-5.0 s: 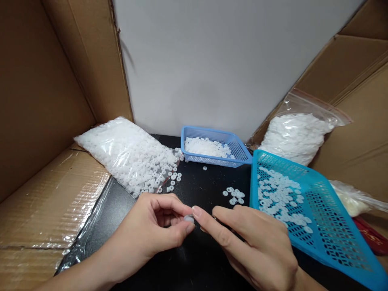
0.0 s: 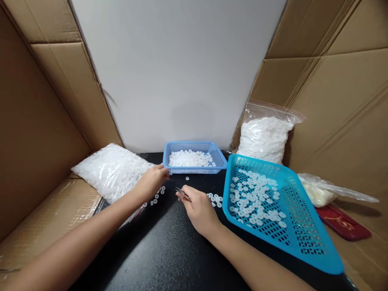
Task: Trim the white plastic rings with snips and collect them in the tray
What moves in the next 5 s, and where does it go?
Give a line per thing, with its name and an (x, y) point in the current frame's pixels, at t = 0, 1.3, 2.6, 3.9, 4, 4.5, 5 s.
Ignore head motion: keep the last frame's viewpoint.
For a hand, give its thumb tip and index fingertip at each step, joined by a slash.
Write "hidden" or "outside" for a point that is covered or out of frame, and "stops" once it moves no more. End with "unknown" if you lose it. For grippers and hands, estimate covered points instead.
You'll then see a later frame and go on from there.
metal thread snips: (183, 194) (186, 198) (189, 225) (191, 231) (189, 229) (192, 217) (173, 212)
stack of white plastic rings: hidden (172, 207) (173, 219) (172, 229) (172, 232) (171, 225) (161, 211)
left hand: (173, 178)/(174, 170) (173, 210)/(171, 201) (174, 212)/(177, 207) (167, 212)/(178, 211) (165, 216)/(178, 216) (175, 224)/(168, 224) (163, 214)/(157, 211)
right hand: (180, 194)/(178, 203) (167, 204)/(175, 205) (166, 230)/(172, 217) (166, 243)/(168, 224) (167, 244)/(165, 225) (176, 231)/(176, 217) (184, 215)/(170, 195)

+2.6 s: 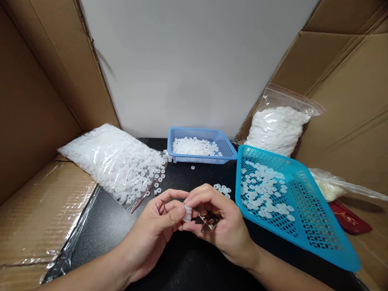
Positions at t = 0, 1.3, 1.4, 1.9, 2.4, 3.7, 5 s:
metal thread snips: (207, 221) (211, 230) (209, 227) (214, 213) (193, 208) (199, 202) (205, 193)
stack of white plastic rings: (187, 213) (188, 227) (189, 230) (188, 223) (178, 206) (184, 212) (183, 207)
left hand: (192, 206)/(189, 199) (185, 207)/(193, 204) (184, 213)/(192, 210) (195, 221)/(183, 220) (182, 211)/(171, 205) (192, 223)/(179, 196) (189, 212)/(187, 198)
right hand: (180, 227)/(186, 211) (181, 242)/(181, 220) (182, 244)/(179, 222) (198, 231)/(191, 212) (203, 210)/(193, 187) (207, 205)/(191, 185) (215, 194)/(206, 193)

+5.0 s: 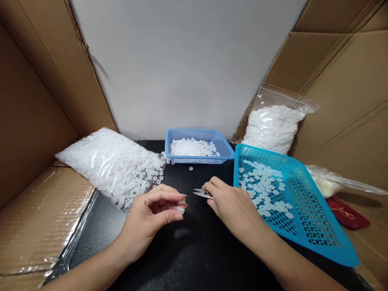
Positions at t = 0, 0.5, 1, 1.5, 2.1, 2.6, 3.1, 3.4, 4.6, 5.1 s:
metal thread snips: (204, 194) (212, 197) (209, 221) (207, 223) (210, 223) (210, 223) (209, 223) (208, 222) (212, 222) (192, 202)
stack of white plastic rings: (181, 209) (184, 215) (185, 218) (186, 227) (186, 229) (188, 230) (188, 230) (188, 230) (187, 220) (177, 202)
left hand: (186, 214)/(184, 200) (189, 221)/(184, 207) (185, 212)/(183, 195) (193, 222)/(190, 200) (192, 224)/(191, 209) (193, 224)/(192, 206) (192, 224)/(194, 208) (192, 223)/(190, 208) (190, 223)/(189, 219) (181, 202)/(176, 190)
right hand: (214, 194)/(204, 194) (190, 195)/(187, 192) (184, 221)/(183, 217) (182, 233)/(183, 223) (182, 240)/(183, 226) (183, 235)/(187, 226) (183, 234)/(186, 227) (183, 235)/(185, 226) (189, 226)/(188, 219) (198, 209)/(190, 182)

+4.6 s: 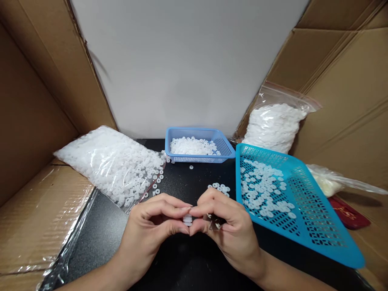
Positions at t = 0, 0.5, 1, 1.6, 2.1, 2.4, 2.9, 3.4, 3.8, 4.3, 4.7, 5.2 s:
metal thread snips: (214, 222) (193, 202) (189, 203) (189, 205) (189, 205) (189, 206) (196, 198) (201, 190) (215, 203) (192, 209) (192, 212) hidden
stack of white plastic rings: (188, 220) (178, 202) (178, 205) (180, 208) (179, 209) (180, 210) (181, 209) (184, 213) (183, 213) (180, 210) (181, 210) (183, 214)
left hand: (191, 223)/(190, 219) (182, 202)/(176, 189) (185, 206)/(176, 197) (186, 208)/(177, 197) (186, 209)/(177, 201) (185, 210)/(177, 202) (184, 209)/(178, 195) (185, 218)/(184, 197) (185, 215)/(188, 204) (185, 215)/(181, 206) (184, 215)/(179, 209) (187, 219)/(182, 214)
right hand: (190, 226)/(189, 218) (199, 209)/(191, 182) (201, 207)/(183, 188) (199, 209)/(182, 193) (200, 209)/(181, 190) (201, 211)/(182, 192) (201, 213)/(184, 197) (207, 194)/(194, 170) (207, 194)/(196, 190) (201, 211)/(186, 197) (200, 212)/(184, 201) (199, 213)/(181, 201)

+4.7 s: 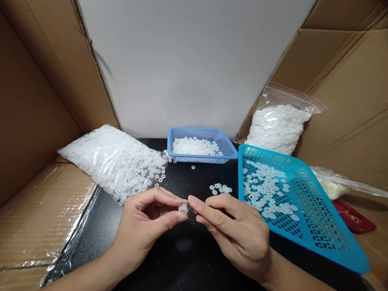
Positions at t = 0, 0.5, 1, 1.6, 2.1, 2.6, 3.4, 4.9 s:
metal thread snips: (194, 211) hidden hidden (230, 216) (223, 204) (201, 200) (204, 199) (197, 200)
left hand: (186, 214)/(181, 208) (189, 218)/(185, 213) (189, 217)/(184, 210) (185, 209)/(181, 194) (185, 212)/(186, 193) (185, 216)/(187, 185) (186, 214)/(188, 190) (188, 209)/(183, 194)
right hand: (202, 211)/(187, 200) (201, 212)/(183, 200) (201, 210)/(184, 201) (213, 228)/(196, 183) (198, 197)/(200, 193) (186, 208)/(184, 199) (189, 200)/(180, 197) (204, 205)/(196, 178)

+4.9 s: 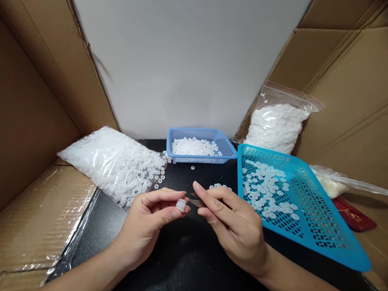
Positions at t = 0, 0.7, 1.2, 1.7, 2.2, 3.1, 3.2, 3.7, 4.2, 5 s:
metal thread snips: (196, 200) (190, 207) (196, 209) (202, 210) (209, 212) (216, 202) (214, 208) (202, 190) (180, 229) hidden
stack of white plastic rings: (181, 205) (182, 208) (183, 210) (183, 211) (186, 217) (185, 214) (184, 213) hidden hidden hidden
left hand: (187, 210)/(182, 195) (190, 212)/(182, 195) (188, 214)/(181, 193) (190, 218)/(184, 191) (188, 223)/(187, 194) (187, 222)/(184, 199) (188, 221)/(185, 200) (174, 194)/(183, 193) (185, 147)/(178, 149) (173, 190)/(167, 173)
right hand: (203, 205)/(194, 179) (199, 209)/(182, 193) (202, 209)/(183, 194) (204, 207)/(185, 197) (195, 223)/(199, 218) (202, 198)/(197, 207) (197, 210)/(194, 210) (190, 187)/(184, 195) (170, 237)/(180, 238) (182, 219)/(174, 222)

